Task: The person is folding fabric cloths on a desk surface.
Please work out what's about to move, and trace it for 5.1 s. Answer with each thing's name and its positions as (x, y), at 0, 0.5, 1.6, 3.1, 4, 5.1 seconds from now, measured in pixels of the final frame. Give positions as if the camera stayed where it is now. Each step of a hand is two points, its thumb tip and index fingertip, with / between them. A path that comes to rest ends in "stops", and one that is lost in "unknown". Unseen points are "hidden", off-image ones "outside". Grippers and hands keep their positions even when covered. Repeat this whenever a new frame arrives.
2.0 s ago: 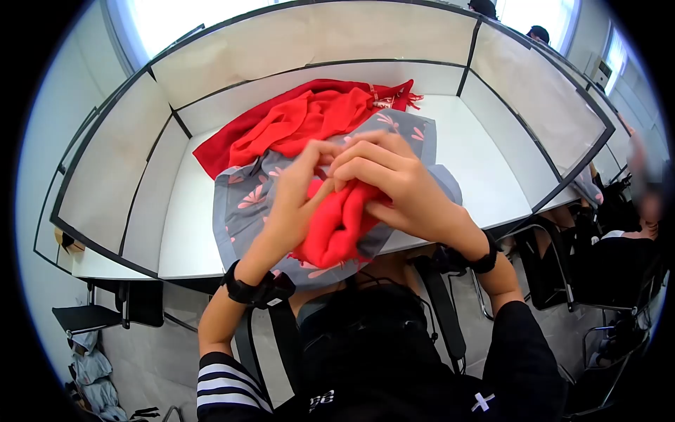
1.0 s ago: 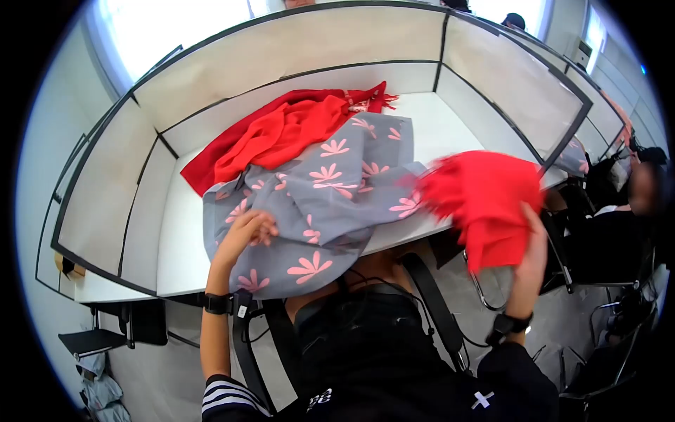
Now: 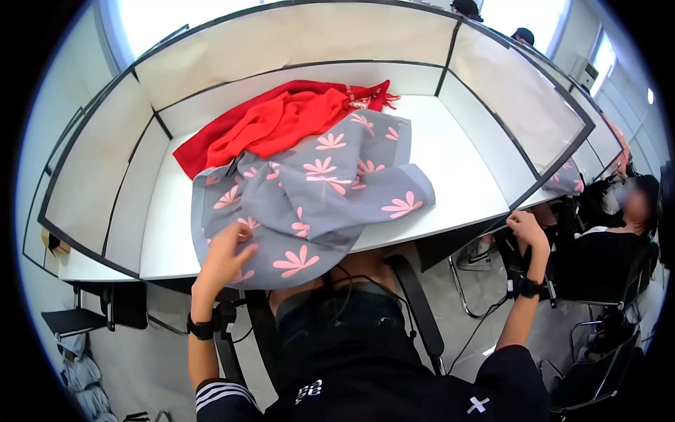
grey cloth with pink flowers: (308, 200) (289, 209) (323, 238) (300, 275) (317, 248) (325, 238)
left hand: (255, 244)/(249, 233) (219, 268)/(203, 239) (182, 258)/(182, 242) (70, 226)/(86, 234) (271, 173)/(279, 181) (304, 180)/(305, 174)
right hand: (507, 221)/(510, 218) (418, 193)/(415, 183) (499, 219)/(492, 199) (563, 155)/(557, 154) (311, 163)/(325, 157) (311, 161)/(318, 162)

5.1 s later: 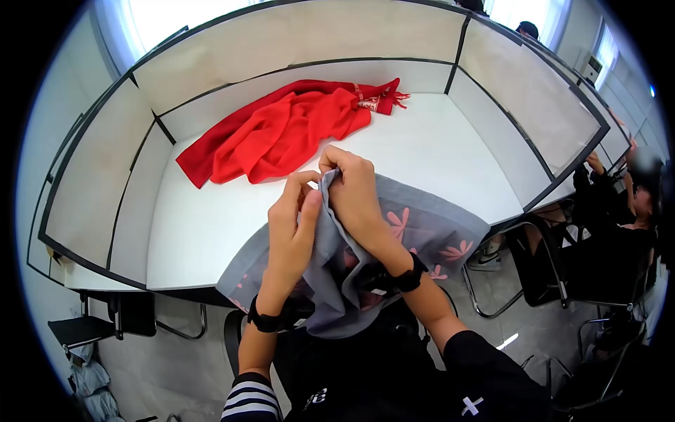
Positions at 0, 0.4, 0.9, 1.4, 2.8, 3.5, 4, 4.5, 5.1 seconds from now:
grey cloth with pink flowers: (346, 258) (341, 260) (341, 263) (341, 264) (342, 271) (336, 201) (355, 208) (347, 217) (297, 129)
left hand: (318, 190)/(318, 184) (318, 203)/(315, 192) (324, 202)/(315, 187) (318, 217)/(306, 198) (314, 220)/(306, 217) (278, 223)/(290, 203) (375, 287)/(370, 267) (231, 265)/(233, 262) unknown
right hand: (324, 169)/(332, 170) (342, 177)/(337, 173) (329, 189)/(324, 175) (327, 197)/(329, 191) (325, 196)/(320, 193) (417, 32)/(391, 38) (438, 24)/(412, 30) (477, 34)/(456, 37) unknown

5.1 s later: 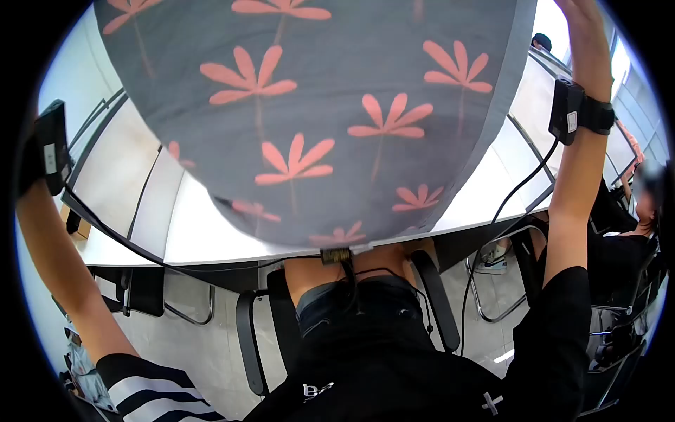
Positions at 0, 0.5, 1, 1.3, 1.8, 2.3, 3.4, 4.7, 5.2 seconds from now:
grey cloth with pink flowers: (327, 116) (369, 126) (383, 32) (403, 199) (394, 159) (388, 171) (330, 179) (357, 187) (374, 199)
bright red cloth: (293, 125) (293, 125) (293, 125) (293, 125) (293, 125) (293, 125) (293, 125) (293, 125) (304, 146)

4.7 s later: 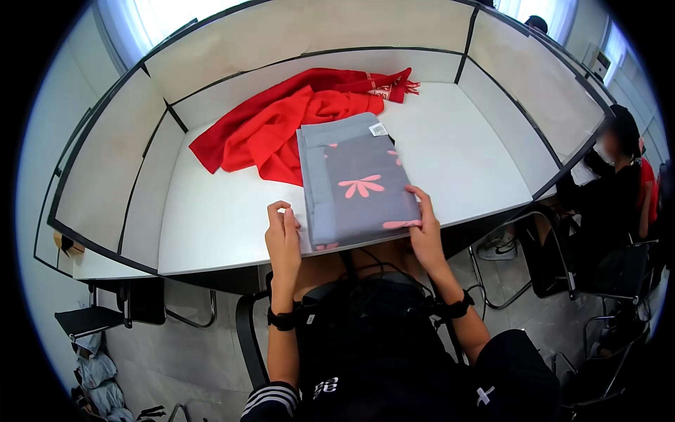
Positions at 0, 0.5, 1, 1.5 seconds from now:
grey cloth with pink flowers: (355, 181) (374, 195) (384, 203) (438, 209)
bright red cloth: (283, 131) (292, 143) (299, 148) (312, 153)
left hand: (290, 210)/(289, 206) (320, 245)/(337, 216) (335, 260)/(351, 234) (342, 248)/(335, 208)
right hand: (415, 222)/(410, 188) (428, 247)/(416, 222) (439, 246)/(435, 218) (505, 236)/(505, 243)

